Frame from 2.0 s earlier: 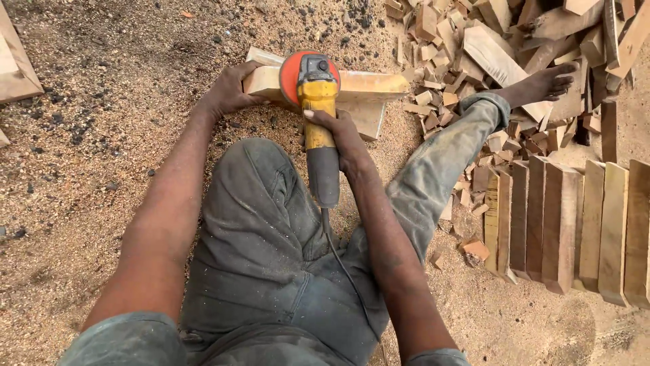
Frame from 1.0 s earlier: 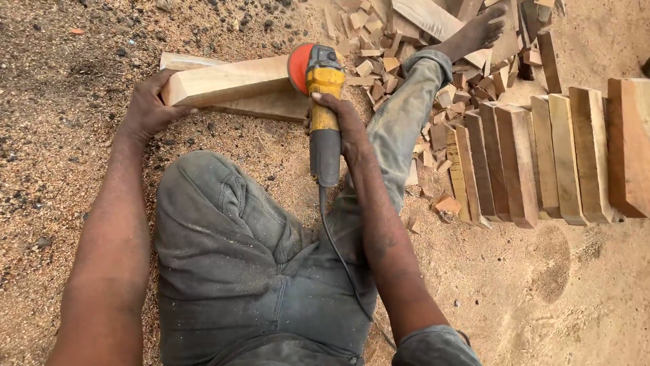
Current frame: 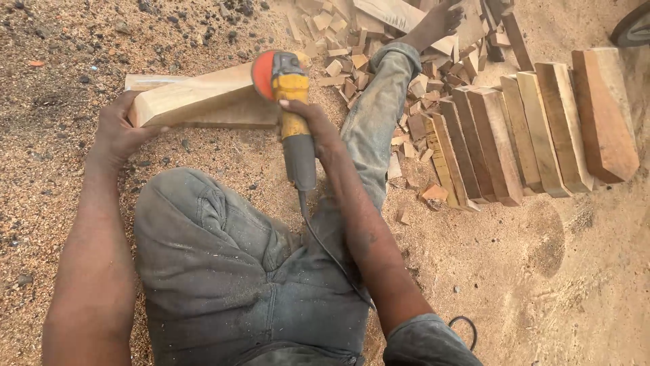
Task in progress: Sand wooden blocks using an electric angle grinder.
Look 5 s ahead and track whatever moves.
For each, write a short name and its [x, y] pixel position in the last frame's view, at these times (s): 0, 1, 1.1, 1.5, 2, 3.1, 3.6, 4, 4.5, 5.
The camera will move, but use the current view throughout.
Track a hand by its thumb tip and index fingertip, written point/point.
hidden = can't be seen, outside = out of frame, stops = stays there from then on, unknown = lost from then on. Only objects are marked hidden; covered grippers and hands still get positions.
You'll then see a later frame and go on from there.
yellow angle grinder with orange disc: [291, 110] [332, 111] [321, 113] [262, 121] [295, 110] [271, 133] [294, 123] [270, 108] [325, 106] [345, 107]
pale wooden block with pointed end: [218, 91] [201, 98] [199, 97] [204, 110] [208, 107] [211, 102] [211, 101] [213, 103] [201, 74] [224, 58]
left hand: [171, 132]/[154, 93] [138, 121]/[138, 131] [117, 114]/[125, 127] [118, 92]/[119, 125] [124, 91]/[127, 124] [124, 90]/[118, 113] [123, 89]/[119, 112] [123, 87]/[121, 112] [120, 92]/[114, 110] [243, 113]/[199, 91]
right hand: [283, 105]/[279, 107] [324, 110]/[321, 105] [314, 109]/[311, 104] [251, 122]/[249, 117] [282, 105]/[279, 109] [263, 132]/[263, 129] [284, 121]/[282, 120] [258, 106]/[256, 106] [317, 100]/[312, 99] [340, 103]/[333, 99]

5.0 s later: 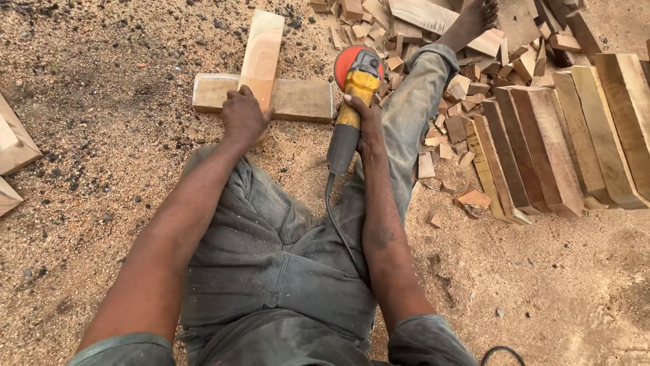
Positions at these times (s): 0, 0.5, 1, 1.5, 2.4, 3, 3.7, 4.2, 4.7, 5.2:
yellow angle grinder with orange disc: [354, 104] [354, 114] [294, 124] [324, 119] [330, 127] [344, 118] [279, 126] [229, 132] [260, 129] [296, 128]
pale wooden block with pointed end: [259, 67] [261, 104] [252, 107] [258, 110] [258, 106] [240, 101] [266, 106] [271, 105] [272, 104] [264, 108]
left hand: [272, 113]/[238, 94] [240, 136]/[231, 74] [210, 140]/[200, 89] [214, 141]/[206, 93] [212, 138]/[202, 91] [182, 123]/[176, 140] [225, 129]/[208, 99] [224, 123]/[215, 101] [228, 130]/[210, 102] [225, 133]/[206, 105]
right hand: [348, 98]/[345, 97] [347, 107]/[344, 107] [283, 120]/[284, 122] [314, 111]/[314, 113] [319, 119]/[318, 123] [338, 113]/[335, 115] [269, 121]/[270, 122] [215, 133]/[221, 131] [248, 128]/[253, 128] [285, 123]/[288, 124]

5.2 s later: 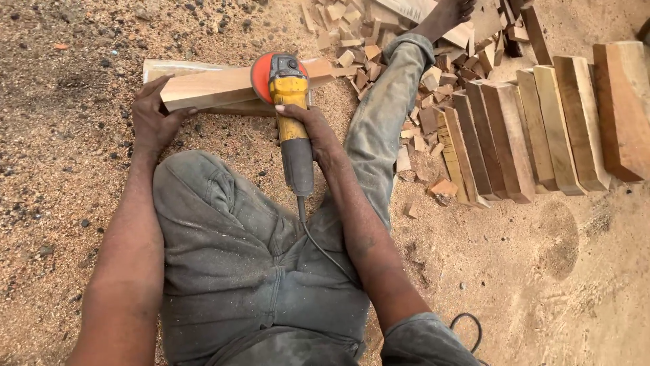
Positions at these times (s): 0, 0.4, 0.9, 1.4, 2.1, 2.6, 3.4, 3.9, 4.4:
yellow angle grinder with orange disc: [290, 114] [333, 108] [358, 109] [362, 106] [330, 111] [263, 109] [279, 114] [324, 110] [303, 103]
pale wooden block with pointed end: [244, 85] [246, 84] [252, 80] [247, 72] [253, 84] stops
left hand: [199, 113]/[174, 80] [199, 113]/[174, 79] [222, 109]/[206, 59] [249, 92]/[249, 65] [202, 131]/[172, 69] [204, 128]/[180, 75] [204, 126]/[182, 73] [202, 125]/[179, 73] [204, 122]/[182, 69]
right hand: [280, 109]/[280, 108] [325, 97]/[320, 104] [351, 105]/[347, 105] [357, 106]/[350, 102] [324, 105]/[321, 104] [254, 108]/[254, 110] [271, 115]/[270, 114] [316, 103]/[311, 107] [294, 98]/[292, 98]

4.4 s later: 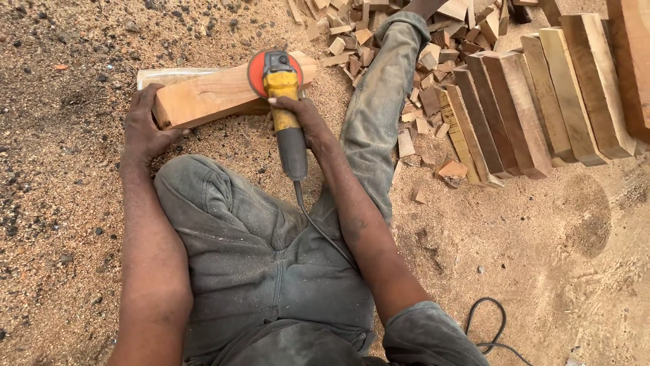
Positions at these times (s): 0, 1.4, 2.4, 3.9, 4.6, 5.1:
yellow angle grinder with orange disc: [284, 106] [336, 125] [290, 107] [302, 103] [316, 137] [330, 132]
pale wooden block with pointed end: [234, 89] [232, 89] [220, 101] [222, 95] [207, 98] [51, 85]
left hand: [191, 136]/[162, 86] [216, 121]/[193, 53] [199, 140]/[167, 94] [199, 139]/[165, 91] [180, 126]/[180, 83] [51, 134]/[32, 130]
right hand: [273, 102]/[274, 102] [329, 123]/[323, 118] [280, 97]/[277, 103] [292, 91]/[288, 98] [308, 132]/[302, 130] [322, 126]/[314, 124]

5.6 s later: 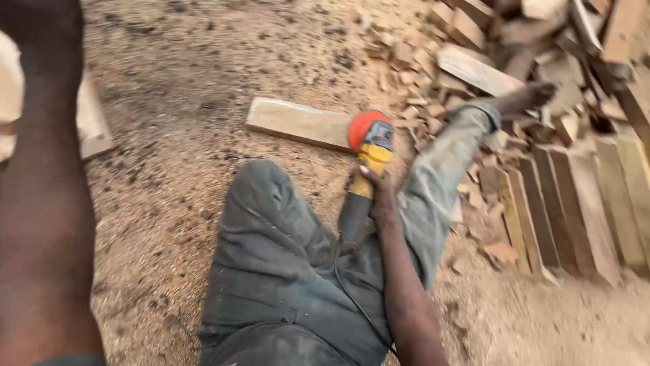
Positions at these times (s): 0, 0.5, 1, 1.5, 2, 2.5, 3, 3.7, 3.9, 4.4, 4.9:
yellow angle grinder with orange disc: [369, 170] [364, 171] [370, 176] [366, 173] [373, 196] [386, 186] [320, 165] [351, 157] [379, 154] [374, 154] [311, 167]
reddish-brown wooden block with pointed end: [584, 216] [584, 216] [604, 181] [571, 187] [436, 155] [328, 129] [341, 130] [321, 131] [327, 132] [323, 135] [331, 130]
right hand: [363, 170]/[361, 165] [407, 190]/[401, 183] [445, 219]/[437, 210] [426, 177]/[420, 168] [369, 190]/[362, 188] [384, 180]/[376, 179] [312, 159]/[313, 160] [343, 150]/[343, 151] [371, 144]/[369, 148] [367, 145]/[364, 147] [299, 163]/[301, 162]

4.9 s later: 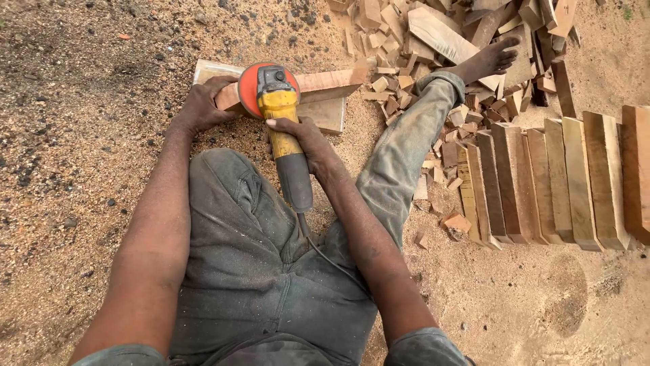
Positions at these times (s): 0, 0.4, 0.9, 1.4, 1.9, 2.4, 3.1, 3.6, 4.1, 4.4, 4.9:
yellow angle grinder with orange disc: [283, 128] [334, 118] [377, 119] [365, 142] [356, 125] [297, 112] [306, 107] [340, 93] [336, 95] [313, 108] [325, 104]
reddish-brown wooden block with pointed end: [297, 85] [288, 89] [292, 92] [293, 88] [264, 87] [264, 92] [268, 91] [271, 84] [273, 83] [267, 84] [264, 83]
left hand: [238, 119]/[235, 80] [241, 119]/[239, 80] [242, 121]/[238, 82] [250, 115]/[237, 77] [206, 78]/[207, 103] [205, 75]/[203, 103] [209, 74]/[204, 100] [208, 71]/[205, 99] stops
right hand: [271, 122]/[271, 122] [326, 108]/[322, 112] [376, 104]/[368, 108] [363, 130]/[355, 130] [350, 119]/[345, 116] [288, 106]/[285, 106] [297, 100]/[296, 100] [332, 84]/[327, 85] [326, 88]/[322, 89] [303, 103]/[300, 104] [317, 97]/[315, 98]

